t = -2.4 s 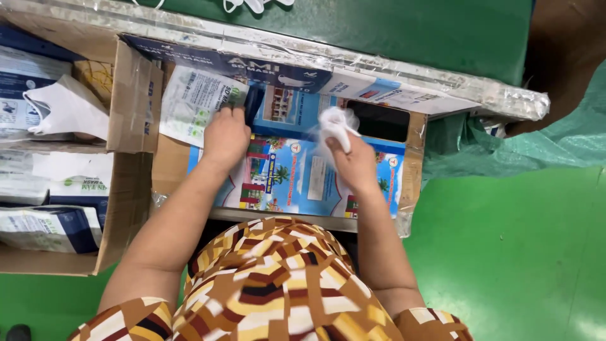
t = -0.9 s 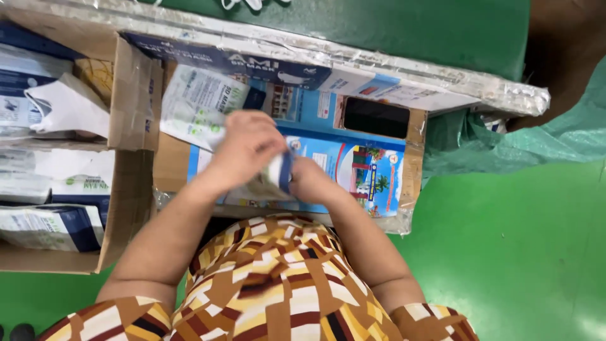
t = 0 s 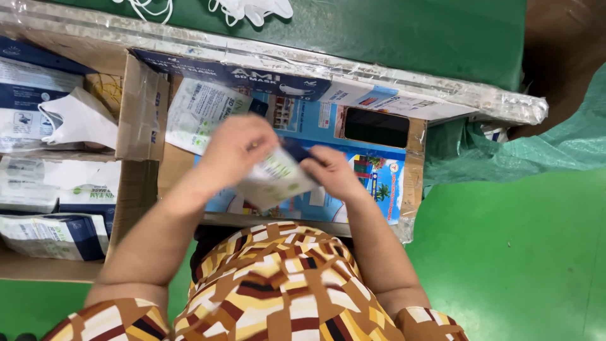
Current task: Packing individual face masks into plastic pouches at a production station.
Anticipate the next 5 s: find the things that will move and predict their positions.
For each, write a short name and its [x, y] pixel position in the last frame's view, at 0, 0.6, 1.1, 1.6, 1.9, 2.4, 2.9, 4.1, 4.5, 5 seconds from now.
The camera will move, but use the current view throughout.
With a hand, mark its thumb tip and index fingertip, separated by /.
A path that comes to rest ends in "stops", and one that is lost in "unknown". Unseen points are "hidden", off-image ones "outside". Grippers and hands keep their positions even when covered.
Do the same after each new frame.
stack of white face masks: [254, 9] [263, 1] [293, 154] [296, 162] [394, 187] [267, 180] [302, 156] hidden hidden hidden
white and navy mask pouch: [276, 175] [479, 34] [479, 34] [479, 34] [479, 34] [479, 34] [479, 34] hidden hidden hidden
white and navy mask pouch: [205, 114] [205, 114] [205, 114] [205, 114] [211, 121] [213, 113] [263, 144] [280, 198] [330, 127] [487, 49]
left hand: [270, 139]/[269, 134] [248, 8]/outside [270, 176]/[269, 121] [280, 175]/[294, 145] [245, 147]/[244, 134] [256, 138]/[249, 139] [272, 149]/[267, 136] [285, 173]/[285, 165] [262, 90]/[251, 67] [255, 7]/outside
right hand: [308, 163]/[308, 163] [346, 144]/[337, 136] [300, 167]/[308, 139] [289, 173]/[291, 156] [331, 158]/[327, 157] [287, 180]/[288, 157] [287, 170]/[286, 163] [293, 179]/[294, 168] [347, 144]/[344, 144] [351, 149]/[344, 138]

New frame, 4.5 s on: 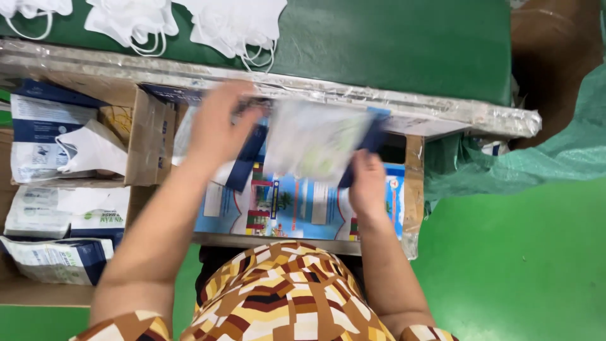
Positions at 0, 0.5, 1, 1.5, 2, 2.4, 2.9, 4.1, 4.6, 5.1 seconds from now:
stack of white face masks: [237, 24] [266, 27] [300, 165] [294, 178] [301, 175] [391, 191] [282, 194] hidden hidden hidden
stack of white face masks: [131, 19] [131, 19] [131, 19] [131, 19] [131, 19] [131, 19] [131, 19] [131, 19] [131, 19] [275, 40]
white and navy mask pouch: [322, 142] [463, 64] [463, 64] [463, 64] [463, 64] [463, 64] [463, 64] [463, 64] [463, 64] hidden
white and navy mask pouch: [227, 159] [227, 159] [227, 159] [227, 159] [227, 159] [218, 144] [242, 139] [274, 201] [317, 145] [488, 62]
left hand: [260, 110]/[250, 90] [253, 36]/[254, 16] [281, 179]/[264, 133] [280, 181]/[291, 153] [284, 189]/[303, 163] [244, 164]/[243, 147] [259, 163]/[256, 162] [277, 181]/[277, 175] [249, 112]/[243, 102] [254, 39]/[258, 24]
right hand: [345, 158]/[343, 157] [350, 162]/[342, 152] [310, 179]/[318, 154] [290, 192]/[317, 153] [291, 191]/[294, 174] [338, 168]/[333, 171] [288, 199]/[290, 173] [293, 193]/[297, 168] [351, 157]/[345, 153] [354, 162]/[350, 149]

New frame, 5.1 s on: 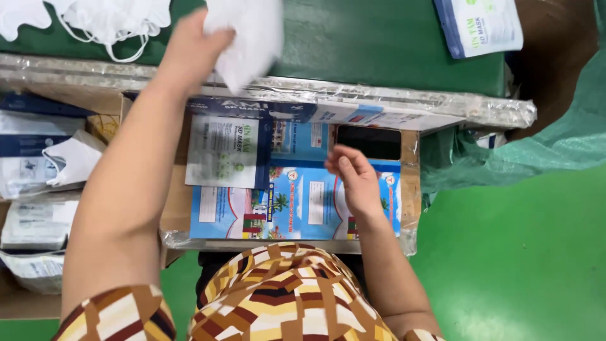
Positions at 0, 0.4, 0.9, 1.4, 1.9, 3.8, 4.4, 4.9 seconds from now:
stack of white face masks: [246, 40] [285, 155] [291, 182] [322, 158] [268, 180] hidden hidden hidden
stack of white face masks: [112, 19] [112, 19] hidden hidden hidden [138, 26] [278, 151] [289, 186]
white and navy mask pouch: [227, 152] [227, 152] [227, 152] [224, 149] [244, 149] [452, 77] stops
white and navy mask pouch: hidden hidden hidden hidden hidden [238, 163] [217, 162] [217, 162]
left hand: [230, 40]/[233, 24] [264, 168]/[254, 130] [278, 194]/[291, 157] [260, 163]/[255, 141] [263, 182]/[257, 173] [157, 31]/[136, 17] [258, 167]/[254, 136] [280, 197]/[286, 150]
right hand: [341, 158]/[336, 145] [302, 167]/[309, 147] [282, 193]/[282, 177] [322, 169]/[323, 161] [277, 184]/[278, 168] [278, 182]/[278, 164] [294, 164]/[297, 138] [279, 200]/[287, 161]

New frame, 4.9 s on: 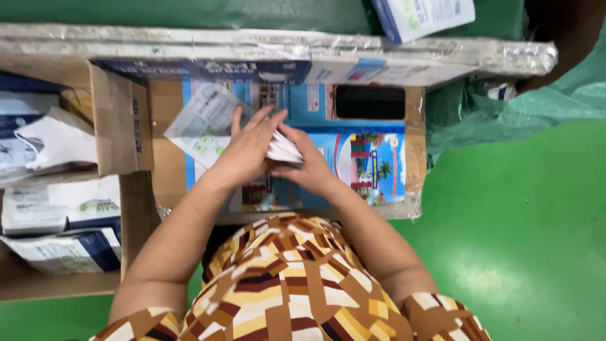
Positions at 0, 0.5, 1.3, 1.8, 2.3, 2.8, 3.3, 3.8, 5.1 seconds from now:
stack of white face masks: [283, 149] [355, 140] [272, 156] [283, 147] hidden hidden hidden hidden hidden
white and navy mask pouch: [208, 125] [214, 121] [215, 118] [240, 165] [249, 177] [254, 178] outside stops
bundle of white and navy mask pouches: [64, 251] [64, 251] [64, 251] [64, 251] [64, 251] [64, 251] [64, 251] [37, 231] [203, 145]
left hand: [276, 162]/[281, 110] [249, 153]/[253, 133] [262, 146]/[254, 142] [253, 138]/[250, 125] [226, 149]/[219, 148] [203, 183]/[199, 171] [3, 234]/outside [40, 209]/[12, 220] [97, 136]/[125, 112]
right hand: [275, 165]/[282, 122] [337, 128]/[332, 125] [279, 151]/[283, 136] [274, 168]/[269, 158] [270, 171]/[270, 157] [245, 166]/[241, 160] [340, 66]/[328, 69] [256, 128]/[256, 126] [254, 145]/[247, 143]

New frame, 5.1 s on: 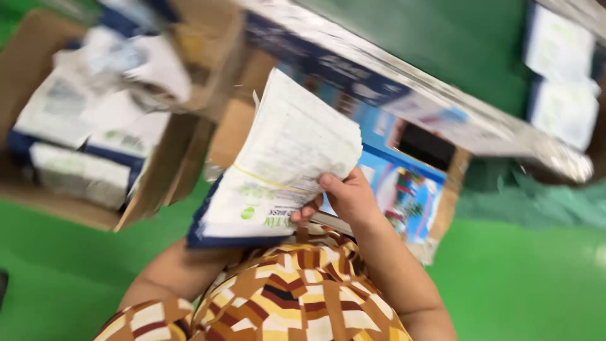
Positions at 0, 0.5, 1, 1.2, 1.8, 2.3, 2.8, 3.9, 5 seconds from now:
stack of white face masks: outside outside outside outside outside outside outside outside [334, 175]
bundle of white and navy mask pouches: [279, 166] [329, 187] [327, 182] [316, 206] [279, 121] [280, 126] stops
left hand: [204, 130]/[228, 114] [300, 202]/[312, 175] [305, 202]/[316, 160] [282, 212]/[309, 171] [274, 150]/[280, 147] [338, 238]/[357, 215] [386, 339]/[417, 307] [363, 32]/outside [339, 191]/[370, 160]
right hand: [323, 181]/[313, 175] [366, 184]/[378, 159] [336, 204]/[339, 201] [418, 194]/[418, 195] [425, 187]/[427, 190] [355, 185]/[358, 184] [351, 203]/[353, 198] [313, 192]/[325, 164] [342, 198]/[376, 166]

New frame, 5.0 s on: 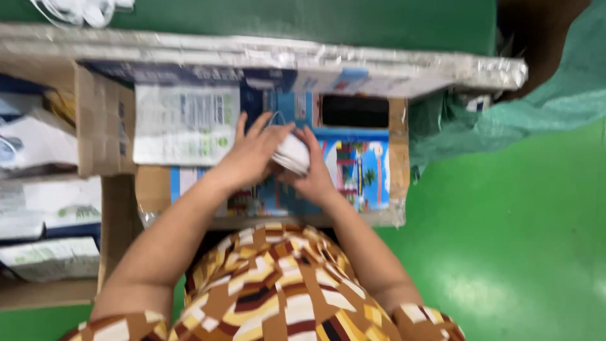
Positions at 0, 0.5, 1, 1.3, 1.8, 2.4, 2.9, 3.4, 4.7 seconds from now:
stack of white face masks: [292, 153] [398, 206] [295, 153] [275, 165] [292, 148] hidden hidden hidden hidden
stack of white face masks: [85, 9] [85, 9] [85, 9] [85, 9] [85, 9] [85, 9] [85, 9] [85, 9] [286, 164]
white and navy mask pouch: [197, 123] [197, 123] [189, 131] [209, 120] [232, 149] [247, 177] [240, 189] [307, 92] [456, 16]
left hand: [274, 167]/[289, 125] [247, 139]/[237, 114] [243, 134]/[238, 126] [253, 135]/[245, 131] [264, 148]/[256, 142] [255, 146]/[246, 148] [247, 169]/[242, 160] [199, 85]/[170, 52] [272, 180]/[283, 133]
right hand: [281, 172]/[302, 128] [320, 165]/[315, 159] [305, 168]/[298, 143] [287, 166]/[288, 148] [286, 171]/[283, 163] [279, 164]/[269, 159] [273, 162]/[269, 143] [327, 126]/[323, 120] [280, 176]/[313, 132]

